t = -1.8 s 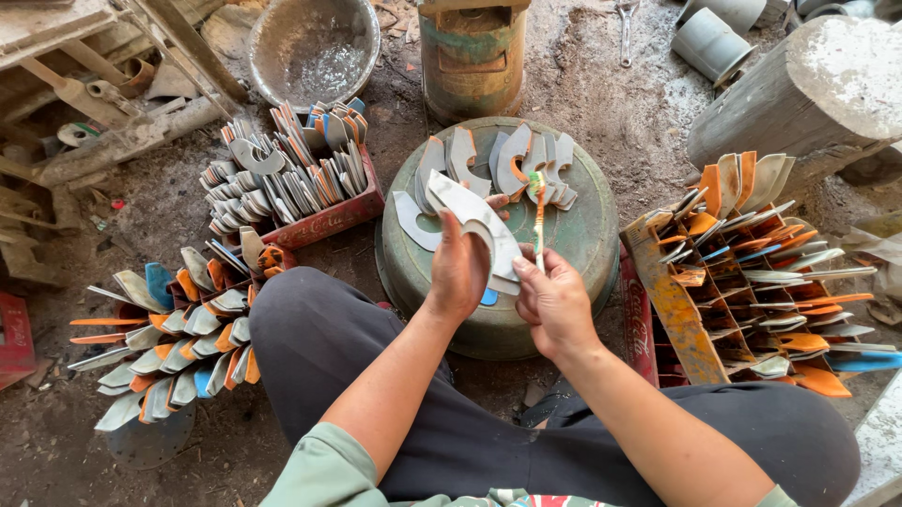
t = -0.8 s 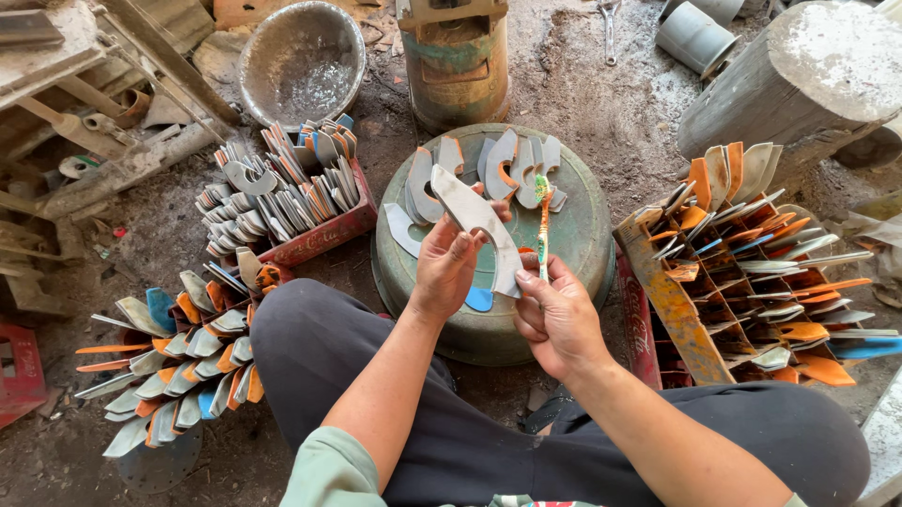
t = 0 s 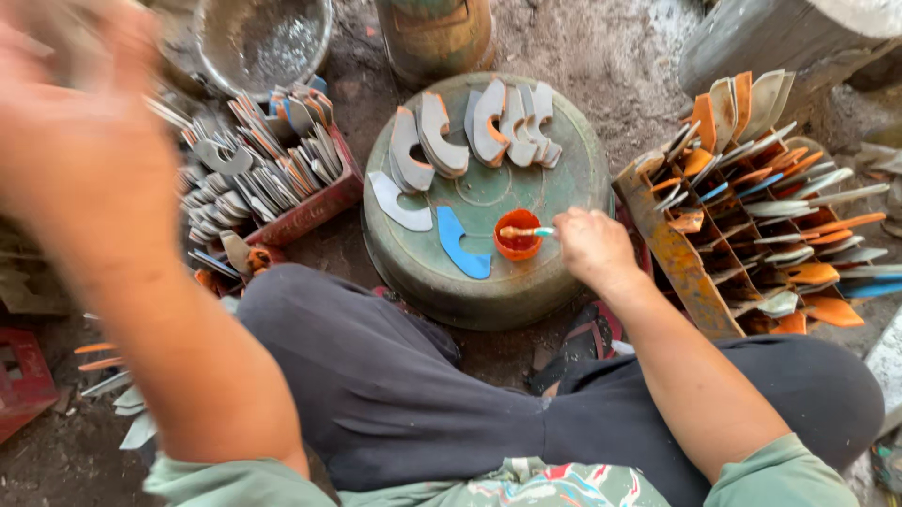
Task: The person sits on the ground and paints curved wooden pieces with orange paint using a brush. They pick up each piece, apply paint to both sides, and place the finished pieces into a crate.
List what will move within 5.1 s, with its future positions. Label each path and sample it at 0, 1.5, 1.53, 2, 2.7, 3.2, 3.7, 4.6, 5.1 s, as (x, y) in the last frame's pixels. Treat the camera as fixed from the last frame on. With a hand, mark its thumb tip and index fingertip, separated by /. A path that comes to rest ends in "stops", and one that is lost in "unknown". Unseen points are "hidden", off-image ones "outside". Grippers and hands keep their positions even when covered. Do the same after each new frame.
grey curved flat piece: hidden (466, 156) (464, 155) (457, 160) (432, 139) (430, 141) (442, 173) (489, 182) (491, 182)
paint-stained toothbrush: (536, 232) (554, 248) (556, 248) (546, 246) (556, 244) (559, 238) (563, 227) (517, 208) (538, 203)
right hand: (556, 233)/(562, 231) (586, 248)/(589, 255) (588, 247)/(590, 255) (579, 255)/(576, 259) (585, 250)/(577, 257) (586, 251)/(576, 259) (589, 248)/(579, 262) (544, 243)/(537, 247) (547, 236)/(544, 247)

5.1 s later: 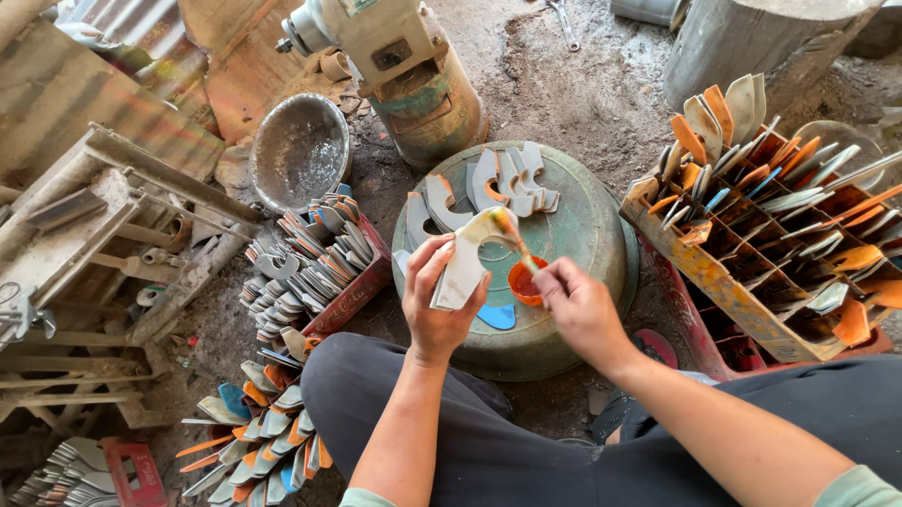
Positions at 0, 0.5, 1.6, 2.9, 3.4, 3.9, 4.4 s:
grey curved flat piece: (469, 248) (455, 247) (467, 250) (456, 249) (462, 254) (443, 239) (480, 255)
paint-stained toothbrush: (524, 253) (523, 251) (502, 260) (490, 267) (503, 256) (564, 225) (540, 259)
left hand: (489, 275)/(450, 245) (476, 272)/(433, 245) (488, 275)/(444, 246) (475, 273)/(437, 238) (478, 278)/(443, 242) (447, 267)/(418, 232) (486, 280)/(463, 239)
right hand: (539, 281)/(540, 291) (548, 279)/(549, 288) (526, 288)/(531, 290) (518, 297)/(524, 299) (531, 276)/(535, 284) (554, 264)/(575, 239) (536, 292)/(548, 272)

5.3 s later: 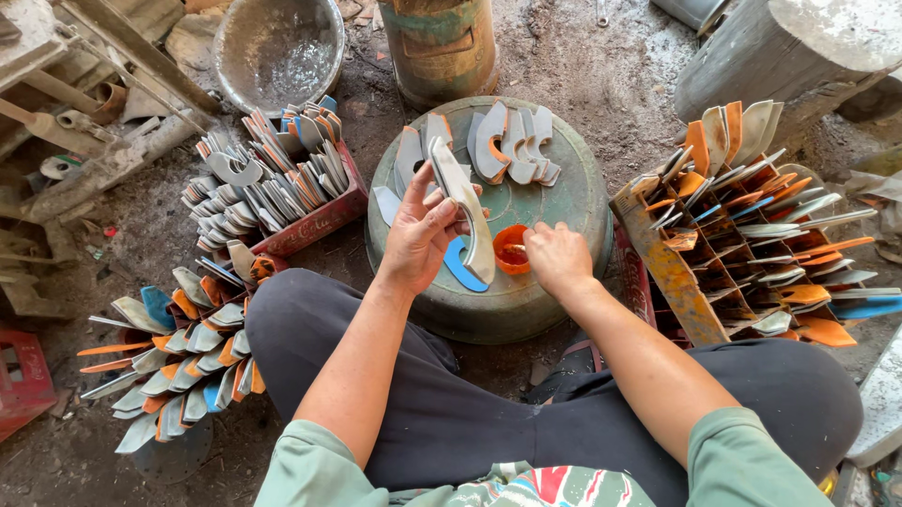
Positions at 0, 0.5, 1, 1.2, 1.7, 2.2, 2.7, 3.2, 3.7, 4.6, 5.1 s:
grey curved flat piece: (467, 207) (464, 193) (484, 205) (484, 206) (481, 206) (480, 197) (474, 189) (471, 194) (477, 197) (476, 198) (478, 210)
paint-stained toothbrush: (523, 248) (545, 252) (558, 250) (552, 255) (556, 252) (555, 249) (552, 248) (550, 251) (555, 248) (552, 243) (562, 235)
left hand: (446, 204)/(442, 158) (443, 189)/(459, 152) (458, 195)/(489, 177) (456, 194)/(494, 184) (454, 192)/(487, 175) (450, 185)/(452, 139) (437, 174)/(449, 136) (430, 170)/(472, 162) (438, 173)/(474, 166) (439, 172)/(475, 170) (441, 181)/(481, 174)
right hand: (538, 247)/(537, 244) (560, 258)/(576, 252) (578, 262)/(585, 263) (577, 263)/(582, 266) (576, 264)/(580, 267) (573, 263)/(576, 266) (572, 262)/(572, 263) (573, 263)/(575, 262) (573, 257)/(572, 263) (573, 258)/(567, 266) (587, 249)/(578, 255)

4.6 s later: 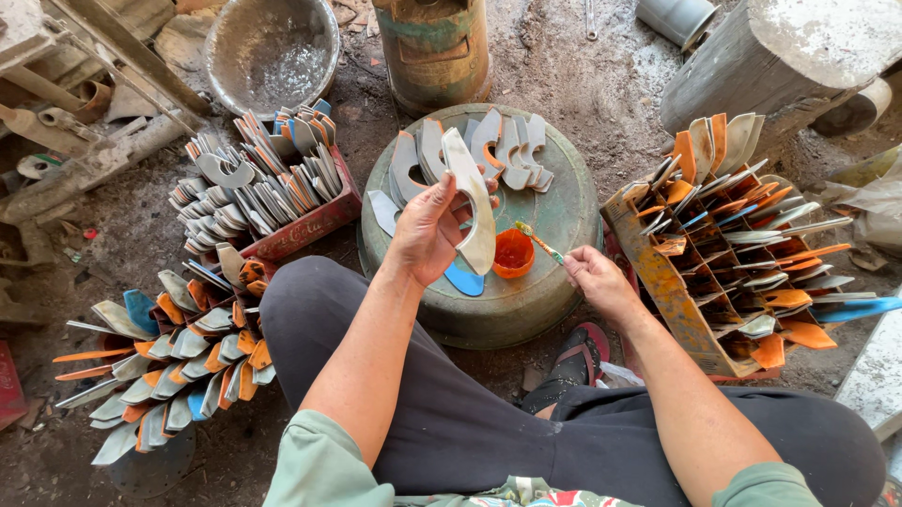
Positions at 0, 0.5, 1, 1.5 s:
grey curved flat piece: (478, 200) (480, 211) (482, 217) (488, 226)
paint-stained toothbrush: (547, 246) (558, 238) (581, 215) (539, 206)
left hand: (442, 174)/(476, 172) (445, 182)/(483, 176) (449, 190)/(482, 182) (460, 198)/(488, 198)
right hand: (567, 261)/(561, 269) (582, 252)/(573, 258) (592, 231)/(581, 235) (560, 223)/(562, 221)

